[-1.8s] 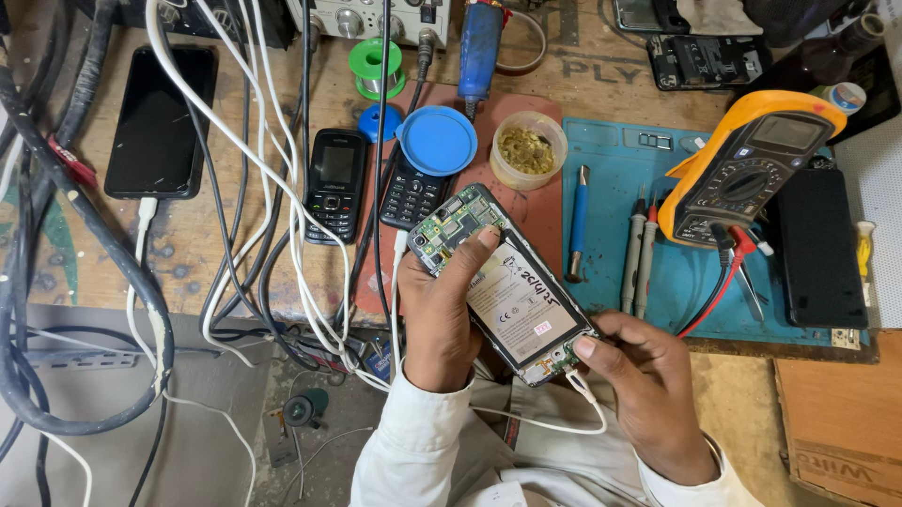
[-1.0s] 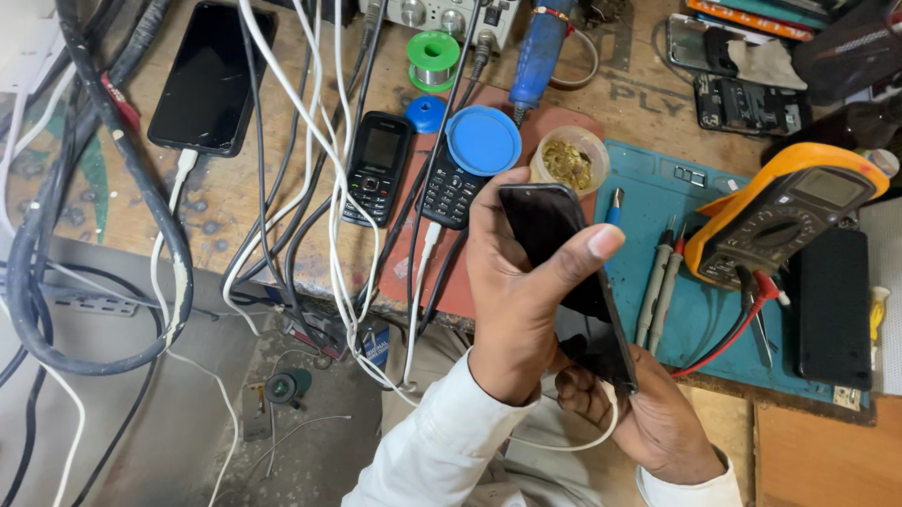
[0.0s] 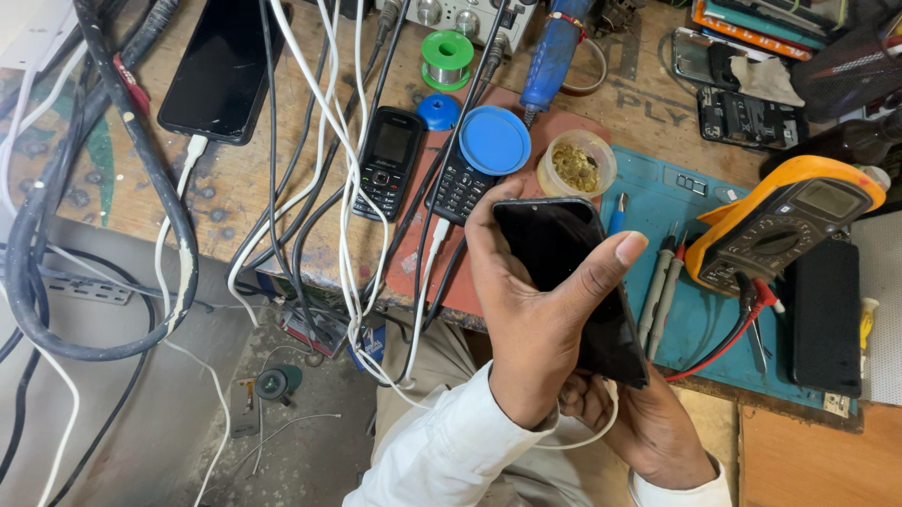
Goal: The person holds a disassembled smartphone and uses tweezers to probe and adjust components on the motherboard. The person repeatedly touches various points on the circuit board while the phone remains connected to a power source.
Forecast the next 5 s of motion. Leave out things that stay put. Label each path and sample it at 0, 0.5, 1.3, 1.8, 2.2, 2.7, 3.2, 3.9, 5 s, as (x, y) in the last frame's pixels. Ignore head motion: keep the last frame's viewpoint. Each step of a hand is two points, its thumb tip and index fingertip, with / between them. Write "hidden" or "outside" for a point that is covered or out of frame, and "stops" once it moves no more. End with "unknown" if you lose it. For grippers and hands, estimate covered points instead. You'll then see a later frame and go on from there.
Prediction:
disassembled smartphone: (574, 286) (565, 287) (541, 279) (524, 296) (520, 299) (533, 309) (551, 326) (556, 328) (565, 342)
curved metal tweezers: (757, 344) (757, 344) (757, 344) (752, 339) (749, 336) (841, 401) (742, 251) (707, 246) (709, 228)
white charging cable: (595, 438) (588, 439) (580, 439) (574, 445) (570, 447) (570, 456) (569, 457) (569, 451) (575, 430)
left hand: (632, 249)/(531, 181) (620, 235)/(522, 184) (479, 255)/(588, 241) (457, 281)/(568, 268) (457, 287)/(559, 273) (470, 292)/(575, 280) (501, 306)/(589, 295) (506, 315)/(597, 307) (527, 342)/(597, 321)
right hand: (624, 347)/(579, 339) (614, 353)/(568, 352) (599, 363)/(599, 333) (695, 313)/(710, 311) (738, 345)/(754, 345) (886, 403)/(883, 390) (739, 268)/(752, 247) (667, 253)/(676, 251) (686, 255)/(697, 234)

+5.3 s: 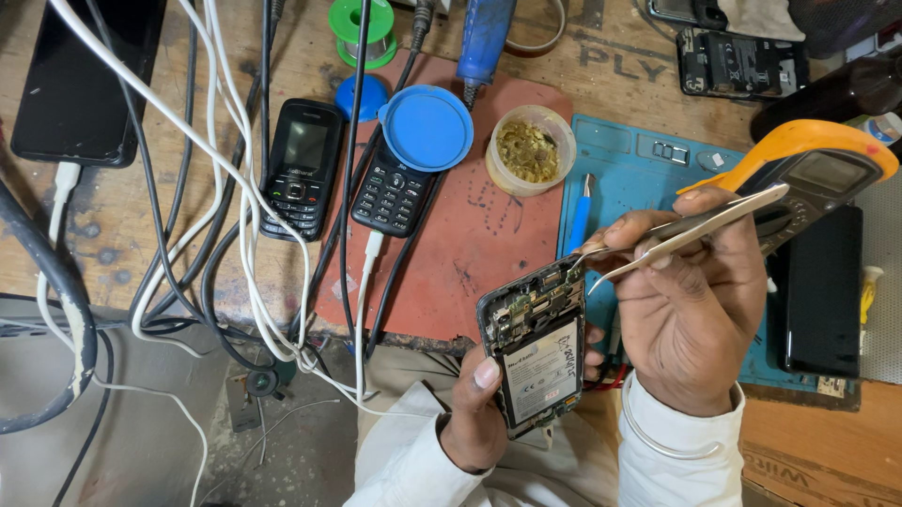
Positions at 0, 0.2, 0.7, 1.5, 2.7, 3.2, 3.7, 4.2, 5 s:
disassembled smartphone: (536, 348) (534, 348) (531, 346) (531, 344) (527, 337) (514, 318) (514, 319) (519, 337) (529, 338)
curved metal tweezers: (684, 232) (689, 238) (695, 245) (695, 244) (703, 212) (730, 302) (701, 316) (658, 267) (630, 247)
white charging cable: (548, 442) (548, 442) (550, 443) (550, 441) (551, 444) (555, 441) (545, 481) (539, 494) (543, 451)
left hand: (487, 359)/(571, 316) (489, 358)/(572, 318) (484, 359)/(568, 318) (483, 357)/(565, 314) (480, 345)/(561, 302) (458, 307)/(546, 274) (450, 307)/(527, 278) (488, 335)/(509, 290) (508, 296)/(529, 279)
right hand: (665, 253)/(680, 223) (676, 258)/(686, 229) (683, 263)/(690, 235) (673, 262)/(688, 232) (671, 230)/(690, 205) (697, 311)/(692, 305) (642, 333)/(669, 332) (558, 299)/(618, 277) (555, 285)/(601, 270)

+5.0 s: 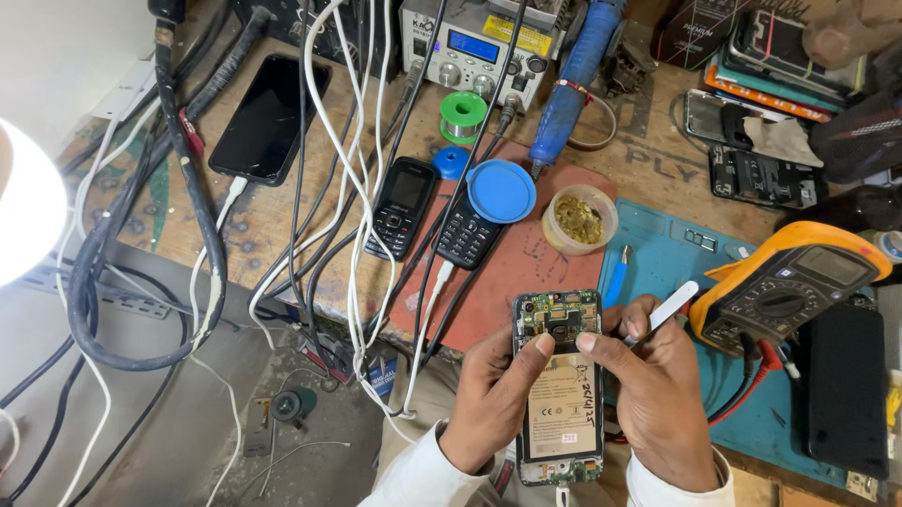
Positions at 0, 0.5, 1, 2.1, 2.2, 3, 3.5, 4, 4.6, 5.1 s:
disassembled smartphone: (560, 386) (550, 385) (548, 377) (544, 320) (543, 312) (549, 303) (542, 296) (534, 279) (512, 288) (512, 287)
curved metal tweezers: (660, 314) (655, 317) (653, 326) (640, 370) (632, 370) (629, 364) (627, 358) (645, 351) (648, 301) (633, 290)
white charging cable: (562, 499) outside outside (529, 505) (511, 497) (522, 473) (531, 457) (540, 441) (550, 434) (551, 433)
left hand: (545, 342)/(565, 332) (535, 343)/(556, 332) (523, 331)/(545, 319) (561, 291)/(532, 221) (564, 287)/(525, 214) (549, 280)/(532, 222) (536, 290)/(520, 221) (515, 294)/(515, 271) (500, 313)/(507, 312) (500, 319)/(442, 255)
right hand: (588, 341)/(632, 334) (582, 342)/(625, 338) (583, 345)/(621, 343) (571, 364)/(615, 384) (563, 363)/(605, 383) (565, 352)/(608, 374) (567, 350)/(610, 370) (566, 339)/(621, 362) (576, 297)/(614, 321) (550, 292)/(598, 312)

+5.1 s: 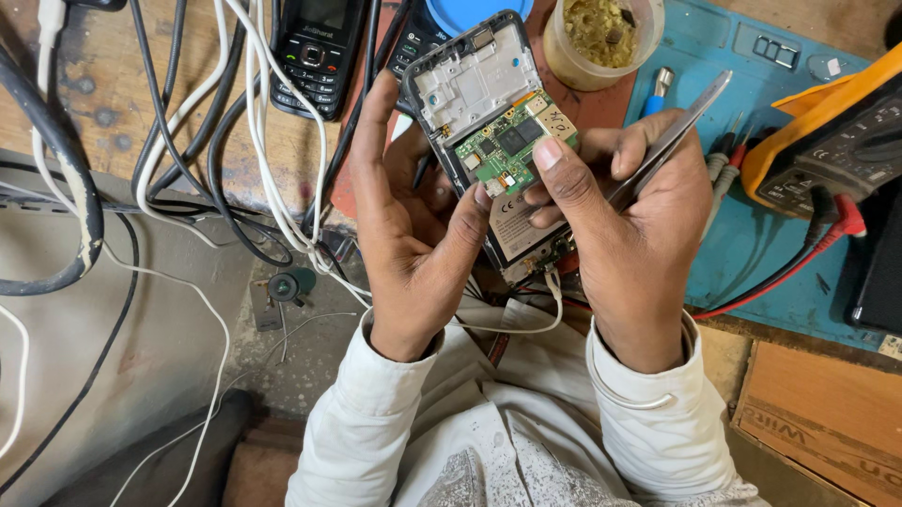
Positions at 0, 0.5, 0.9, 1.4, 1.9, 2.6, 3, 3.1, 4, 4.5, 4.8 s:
disassembled smartphone: (500, 146) (497, 154) (491, 162) (498, 174) (489, 162) (489, 168) (490, 175) (491, 176) (498, 183) stops
curved metal tweezers: (674, 137) (654, 144) (629, 157) (655, 196) (579, 238) (568, 242) (566, 243) (565, 242) (565, 239) (566, 236) (574, 237)
white charging cable: (550, 327) (551, 331) (554, 333) (557, 331) (524, 320) (521, 320) (523, 323) (524, 323) (520, 331) stops
left hand: (484, 193)/(398, 106) (502, 194)/(414, 98) (505, 191)/(396, 85) (510, 200)/(392, 94) (513, 221)/(392, 118) (514, 225)/(395, 130) (509, 224)/(389, 117) (508, 224)/(393, 121) (508, 217)/(408, 115) stops
right hand: (553, 150)/(618, 172) (545, 158)/(611, 168) (546, 158)/(590, 177) (664, 205)/(656, 165) (546, 213)/(581, 205) (534, 216)/(569, 212) (526, 222)/(567, 210) (526, 220)/(567, 212) (527, 216)/(557, 200) (523, 220)/(560, 200) (536, 213)/(569, 199)

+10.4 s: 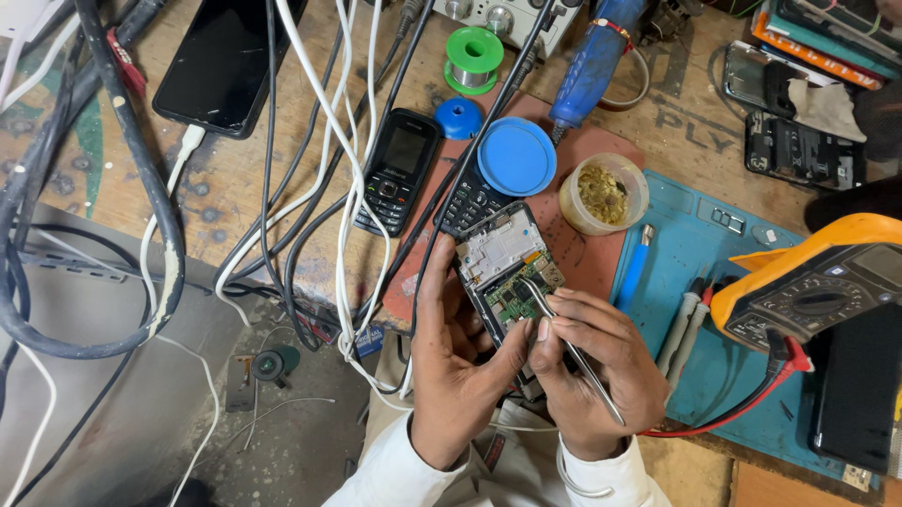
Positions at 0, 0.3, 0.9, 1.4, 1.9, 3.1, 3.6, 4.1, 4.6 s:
right hand: (538, 327)/(564, 318) (542, 323)/(565, 314) (538, 326)/(563, 314) (539, 331)/(568, 322) (533, 333)/(563, 321) (535, 331)/(565, 322) (522, 337)/(558, 325) (530, 331)/(556, 320) (529, 334)/(556, 323)

